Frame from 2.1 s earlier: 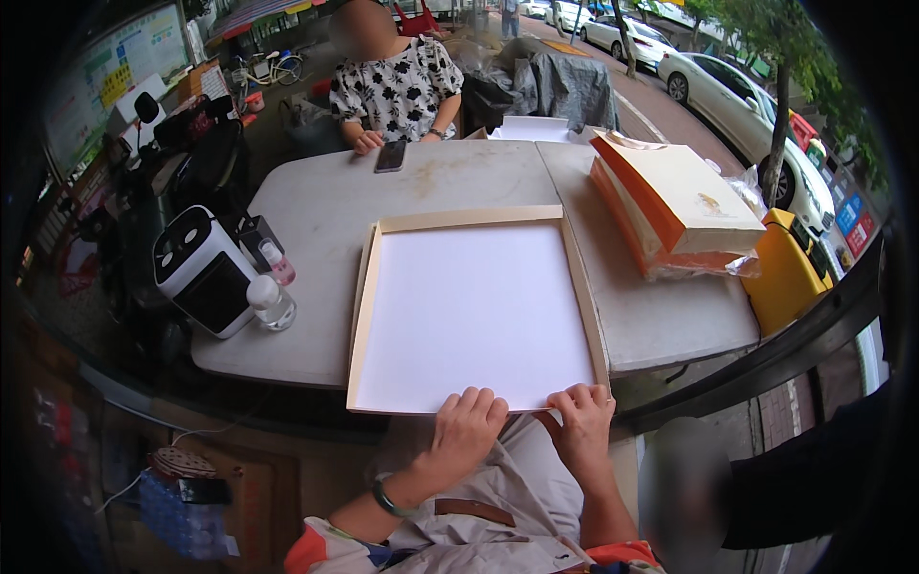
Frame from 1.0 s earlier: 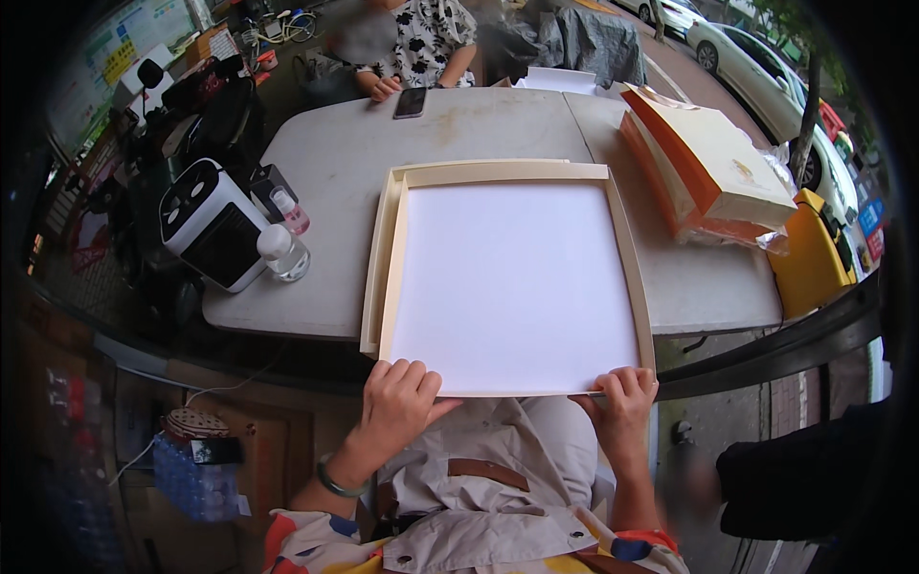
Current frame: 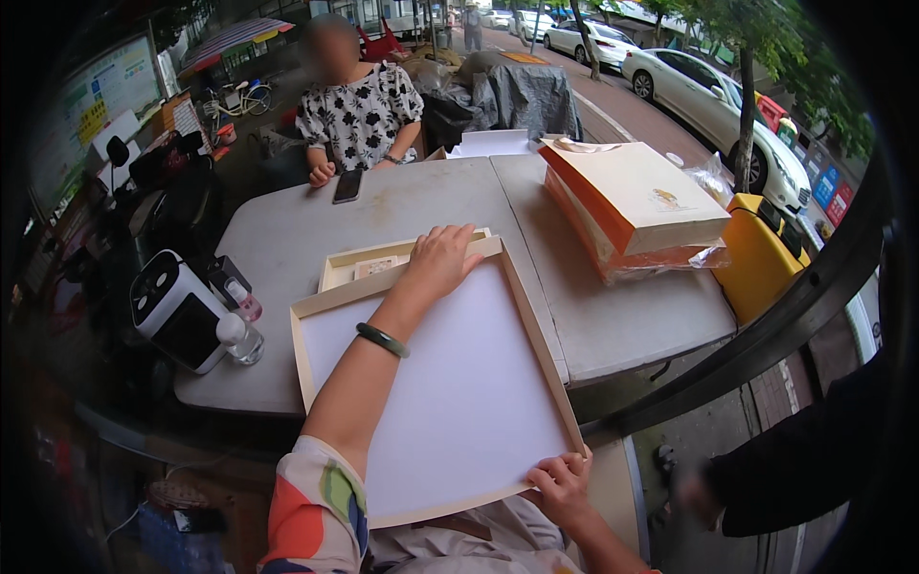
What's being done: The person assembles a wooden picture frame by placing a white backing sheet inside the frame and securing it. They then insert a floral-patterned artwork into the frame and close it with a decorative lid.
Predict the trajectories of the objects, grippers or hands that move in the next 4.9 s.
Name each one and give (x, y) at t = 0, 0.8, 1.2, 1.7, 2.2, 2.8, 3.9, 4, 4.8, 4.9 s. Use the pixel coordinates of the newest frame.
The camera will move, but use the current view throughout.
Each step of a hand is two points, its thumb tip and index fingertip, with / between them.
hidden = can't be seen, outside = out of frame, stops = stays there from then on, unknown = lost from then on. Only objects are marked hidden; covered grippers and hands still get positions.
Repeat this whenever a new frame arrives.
floral-patterned square box lid with white interior: (435, 377) (430, 375) (433, 380) (436, 381) (439, 383) (432, 381) (470, 380) (473, 377) (539, 211) (527, 200)
left hand: (475, 258)/(469, 227) (473, 252)/(471, 246) (470, 260)/(473, 248) (461, 261)/(458, 250) (433, 271)/(434, 269) (408, 276)/(405, 274) (393, 297)/(393, 298) (394, 300)/(393, 301) (366, 233)/(385, 247) (373, 258)/(380, 258)
right hand: (514, 490)/(530, 481) (511, 494)/(524, 484) (508, 494)/(523, 482) (508, 492)/(524, 483) (507, 492)/(523, 481) (505, 487)/(521, 479) (598, 418)/(602, 423) (603, 411)/(607, 416) (639, 316)/(635, 291) (642, 314)/(638, 286)

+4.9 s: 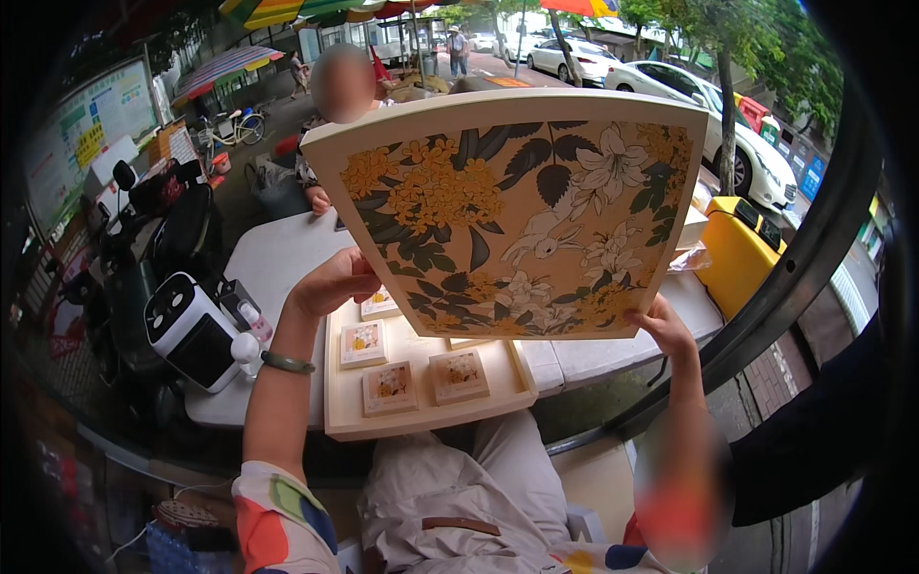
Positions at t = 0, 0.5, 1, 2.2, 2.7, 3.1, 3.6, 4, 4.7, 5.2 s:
floral-patterned square box lid with white interior: (514, 220) (494, 215) (495, 207) (455, 249) (412, 341) (399, 367) (402, 375) (407, 361) (417, 347) (431, 341)
left hand: (385, 274)/(389, 276) (376, 270)/(380, 261) (358, 264)/(363, 255) (351, 314)/(372, 303) (362, 445)/(374, 432) (354, 459)/(361, 444) (359, 463)/(370, 456) (342, 428)/(356, 421) (341, 395)/(353, 391) (370, 395)/(378, 392)
right hand: (625, 314)/(620, 290) (632, 285)/(631, 260) (639, 282)/(637, 256) (618, 262)/(611, 252) (550, 293)/(553, 290) (514, 307)/(520, 306) (486, 298)/(496, 297) (509, 301)/(518, 304) (536, 298)/(539, 306) (536, 280)/(540, 288)

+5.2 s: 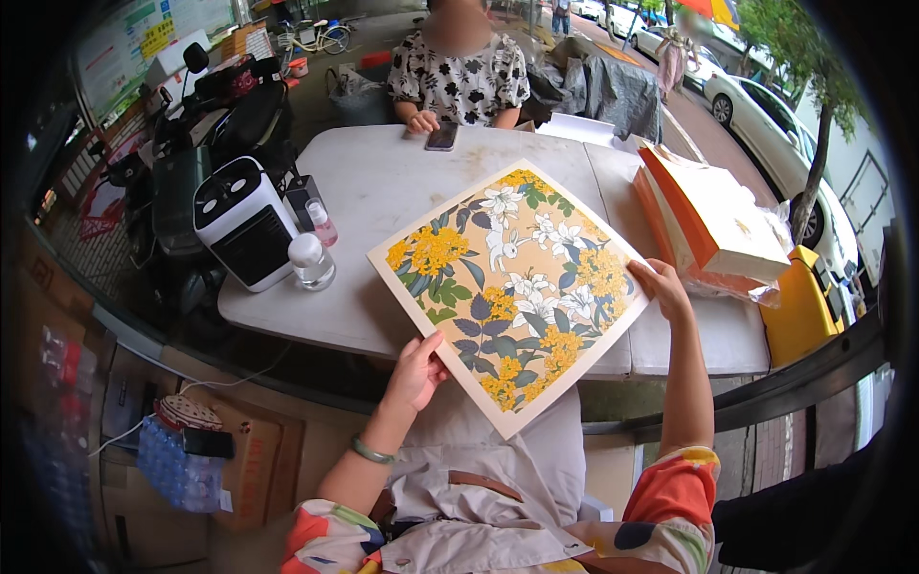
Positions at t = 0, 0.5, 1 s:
floral-patterned square box lid with white interior: (513, 290) (508, 209) (518, 189)
left hand: (436, 330)/(444, 329) (395, 208)/(400, 208) (401, 186)/(408, 193)
right hand: (630, 261)/(629, 270) (649, 218)/(647, 233) (665, 194)/(661, 209)

